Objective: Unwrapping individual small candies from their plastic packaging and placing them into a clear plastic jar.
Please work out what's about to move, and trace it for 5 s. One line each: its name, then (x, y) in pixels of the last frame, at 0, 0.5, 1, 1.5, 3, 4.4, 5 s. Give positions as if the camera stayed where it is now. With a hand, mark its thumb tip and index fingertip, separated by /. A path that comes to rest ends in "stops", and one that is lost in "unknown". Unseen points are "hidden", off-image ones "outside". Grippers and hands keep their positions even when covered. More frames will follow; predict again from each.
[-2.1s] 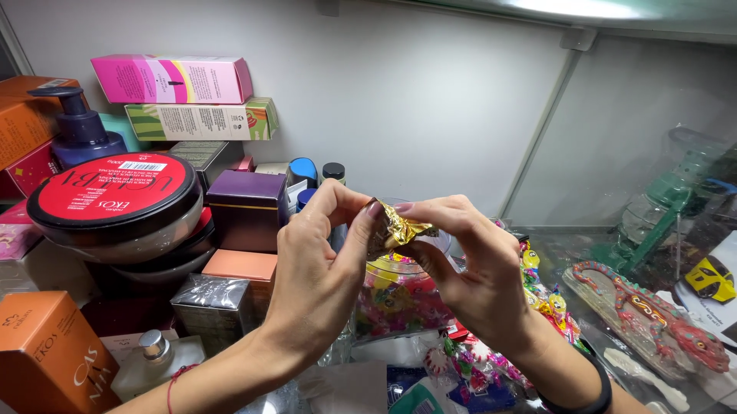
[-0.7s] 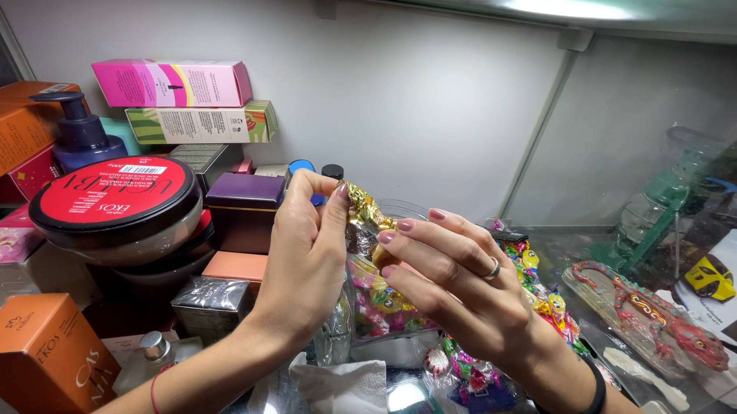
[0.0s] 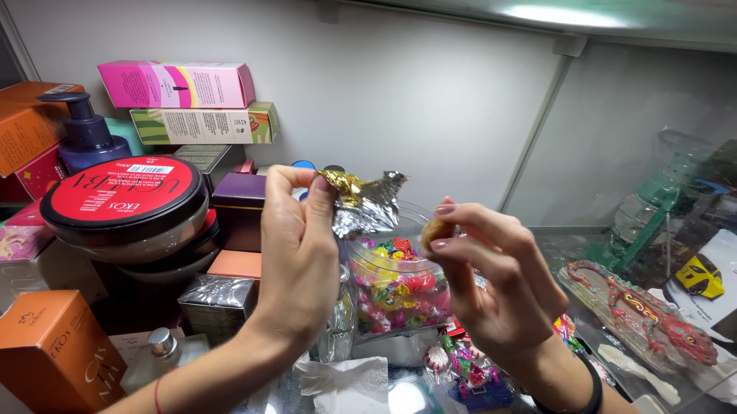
gold foil wrapper: (364, 200) (435, 250) (427, 333) hidden (404, 351) stops
round tan candy: (436, 235) (498, 248) hidden hidden hidden hidden hidden
red and white peppermint candy: hidden hidden hidden hidden (402, 203) (360, 194) (374, 198)
red wrapped candy: hidden hidden hidden hidden (416, 189) (408, 208) hidden
left hand: (319, 177)/(322, 188) (410, 253)/(414, 239) (414, 352)/(421, 353) (448, 347)/(443, 332) (404, 220)/(392, 184) (357, 205)/(366, 195) (372, 207)/(381, 202)
right hand: (437, 242)/(445, 238) (498, 278)/(509, 254) unknown

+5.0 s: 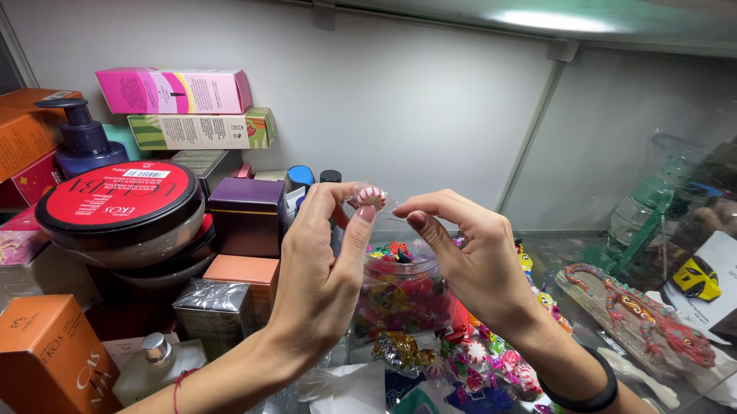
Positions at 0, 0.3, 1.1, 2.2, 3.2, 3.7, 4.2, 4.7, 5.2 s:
red and white peppermint candy: (370, 198) (391, 211) (389, 199) hidden hidden hidden hidden hidden hidden
green candy with purple wrapper ends: hidden hidden hidden hidden hidden hidden hidden (480, 221) (418, 202)
left hand: (368, 206)/(376, 202) (386, 218)/(386, 207) (375, 210)/(378, 205) (367, 223)/(382, 219) (369, 229)/(384, 223) (368, 228)/(384, 222) (369, 228)/(385, 223) (370, 228)/(385, 222) (385, 223)/(386, 201)
right hand: (409, 218)/(394, 212) (408, 220)/(403, 199) (401, 227)/(403, 217) (418, 252)/(368, 245) (510, 261)/(500, 260) (519, 262)/(503, 263) (518, 267)/(499, 265) (485, 230)/(469, 216) (435, 211)/(434, 198)

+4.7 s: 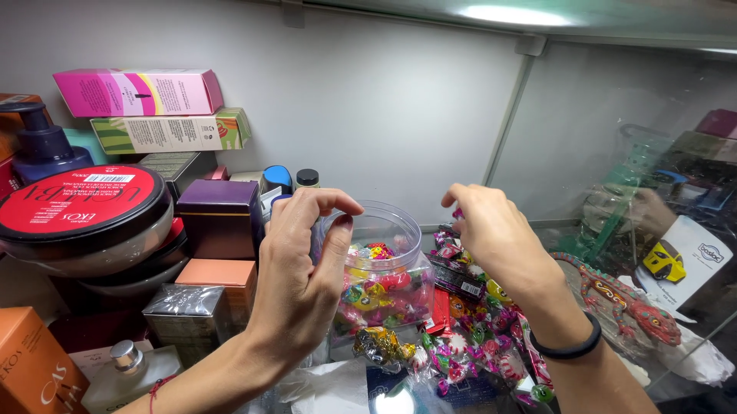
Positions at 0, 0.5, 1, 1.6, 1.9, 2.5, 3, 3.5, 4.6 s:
green candy with purple wrapper ends: (458, 214) (391, 197) (371, 219) (378, 222) (372, 212) (371, 215) (371, 244) hidden hidden
left hand: (343, 225)/(358, 218) (357, 218)/(358, 196) (358, 217)/(363, 218) (363, 220)/(366, 228) (353, 223)/(359, 223) (351, 226)/(361, 217) (349, 232)/(362, 226) stops
right hand: (463, 222)/(448, 209) (408, 205)/(407, 192) (389, 228)/(391, 206) (387, 233)/(391, 207) (389, 227)/(389, 205) (388, 225)/(389, 207) (380, 232)/(378, 222) (450, 204)/(440, 202) (428, 198)/(413, 185)

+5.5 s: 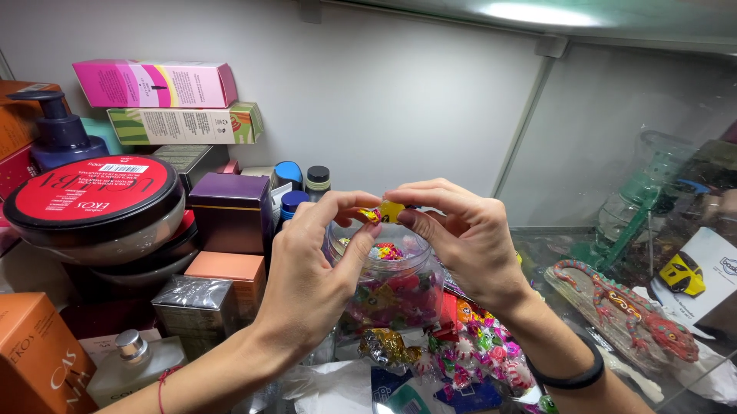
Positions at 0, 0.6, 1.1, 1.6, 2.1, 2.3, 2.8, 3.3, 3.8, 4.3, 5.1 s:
dark candy packet with barcode: (466, 285) (466, 285) (466, 285) (466, 285) (466, 285) (466, 285) (453, 261) (444, 244) (448, 251) (429, 201) hidden
left hand: (379, 228)/(381, 209) (359, 209)/(365, 213) (372, 217)/(377, 205) (361, 216)/(372, 208) (356, 231)/(373, 224) (356, 232)/(374, 226) (357, 233)/(376, 228) stops
right hand: (401, 219)/(388, 196) (390, 235)/(384, 196) (404, 214)/(397, 193) (404, 212)/(396, 201) (444, 206)/(438, 203) (444, 267)/(445, 248) (446, 276)/(433, 245) (447, 255)/(459, 255) (444, 272)/(447, 252) (421, 223)/(431, 211) (402, 251)/(420, 255)

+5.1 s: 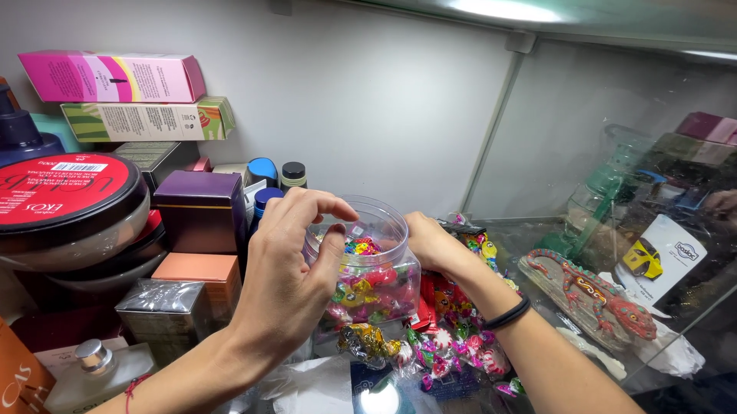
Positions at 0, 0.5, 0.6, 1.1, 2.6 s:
small black and silver wrapped candy: hidden hidden hidden (422, 247) (379, 387)
right hand: (380, 245)/(398, 249) (442, 252)/(434, 264) (439, 253)/(435, 262) (429, 233)/(427, 250) (464, 348)/(463, 333)

